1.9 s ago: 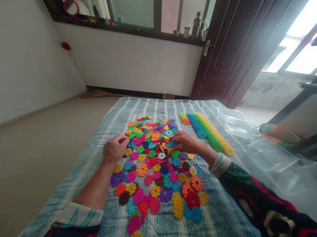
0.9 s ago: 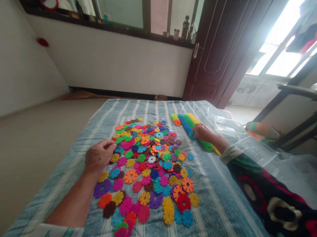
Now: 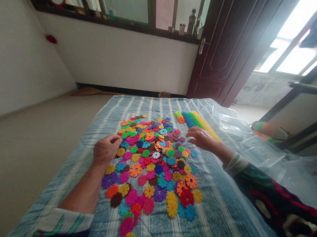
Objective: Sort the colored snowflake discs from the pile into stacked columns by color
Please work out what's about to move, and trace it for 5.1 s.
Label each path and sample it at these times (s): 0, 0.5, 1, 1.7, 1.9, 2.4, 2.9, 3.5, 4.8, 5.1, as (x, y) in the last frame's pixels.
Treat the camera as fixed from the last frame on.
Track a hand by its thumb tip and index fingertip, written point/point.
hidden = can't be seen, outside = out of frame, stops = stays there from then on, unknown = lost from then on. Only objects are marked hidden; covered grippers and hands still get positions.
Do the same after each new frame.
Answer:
blue snowflake disc: hidden hidden (164, 151) (167, 140) (185, 135) (198, 133) (197, 134) stops
right hand: (189, 141)/(186, 140) (172, 162)/(174, 162) (170, 163)/(170, 164) (170, 151)/(171, 157) (188, 133)/(187, 136) (199, 131)/(198, 134) (198, 137)/(194, 133) (170, 149)/(169, 147) (165, 136)/(164, 138) (172, 128)/(174, 134)

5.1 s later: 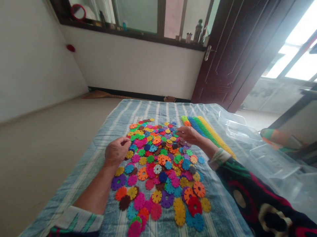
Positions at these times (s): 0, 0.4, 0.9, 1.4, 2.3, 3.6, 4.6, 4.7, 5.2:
blue snowflake disc: (176, 132) (200, 136) (205, 139) (204, 140) (205, 141) hidden hidden hidden hidden
blue snowflake disc: hidden hidden hidden hidden hidden (180, 136) (208, 139) (208, 140) (205, 142)
right hand: (179, 132)/(181, 138) (202, 138)/(201, 140) (207, 142)/(207, 143) (205, 142)/(204, 141) unknown

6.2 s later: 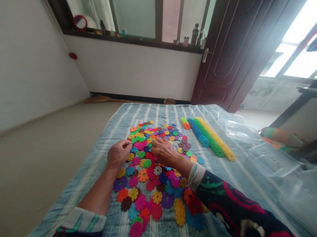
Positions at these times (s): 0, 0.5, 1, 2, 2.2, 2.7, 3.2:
blue snowflake disc: (152, 149) (199, 139) (206, 143) (205, 146) stops
left hand: (131, 145)/(131, 145) (131, 145)/(131, 145) (131, 145)/(130, 144) (130, 147)/(132, 147) (129, 146)/(131, 147) (124, 145)/(126, 144) (121, 146)/(123, 143)
right hand: (154, 152)/(155, 155) (202, 136)/(201, 141) (208, 139)/(207, 144) unknown

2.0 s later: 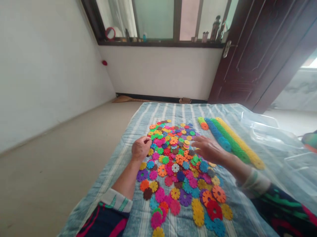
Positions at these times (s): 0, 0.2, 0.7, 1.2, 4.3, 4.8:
left hand: (150, 141)/(151, 141) (149, 141)/(151, 141) (145, 139)/(146, 138) (142, 140)/(143, 137) unknown

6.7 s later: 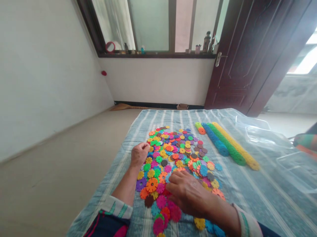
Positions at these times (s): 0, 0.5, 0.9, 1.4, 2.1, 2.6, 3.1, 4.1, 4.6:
left hand: (149, 147)/(150, 148) (154, 148)/(156, 147) (176, 163)/(177, 162) (163, 145)/(161, 142) (181, 160)/(183, 154) (188, 163)/(186, 157) (173, 163)/(178, 162) (172, 159)/(179, 154) (164, 144)/(167, 143)
right hand: (168, 197)/(172, 197) (195, 172)/(194, 177) (210, 166)/(208, 167) (210, 164)/(208, 167) stops

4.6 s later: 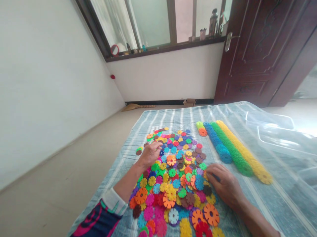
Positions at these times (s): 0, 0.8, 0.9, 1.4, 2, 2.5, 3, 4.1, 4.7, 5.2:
navy snowflake disc: (166, 151) (166, 160) (167, 160) (168, 157) (179, 153) (205, 161) (211, 157) (206, 148) stops
left hand: (159, 149)/(163, 148) (163, 168)/(167, 166) (164, 164)/(165, 167) (167, 159)/(166, 160) (178, 155)/(180, 155) (202, 162)/(204, 168) (203, 157)/(203, 160) (202, 148)/(204, 154) (201, 146)/(203, 150) (202, 146)/(203, 150)
right hand: (208, 173)/(205, 176) (208, 173)/(205, 177) (208, 173)/(205, 177) (208, 173)/(205, 177) (207, 169)/(205, 172) (209, 165)/(206, 165) (215, 158)/(213, 160) (219, 152)/(219, 144) stops

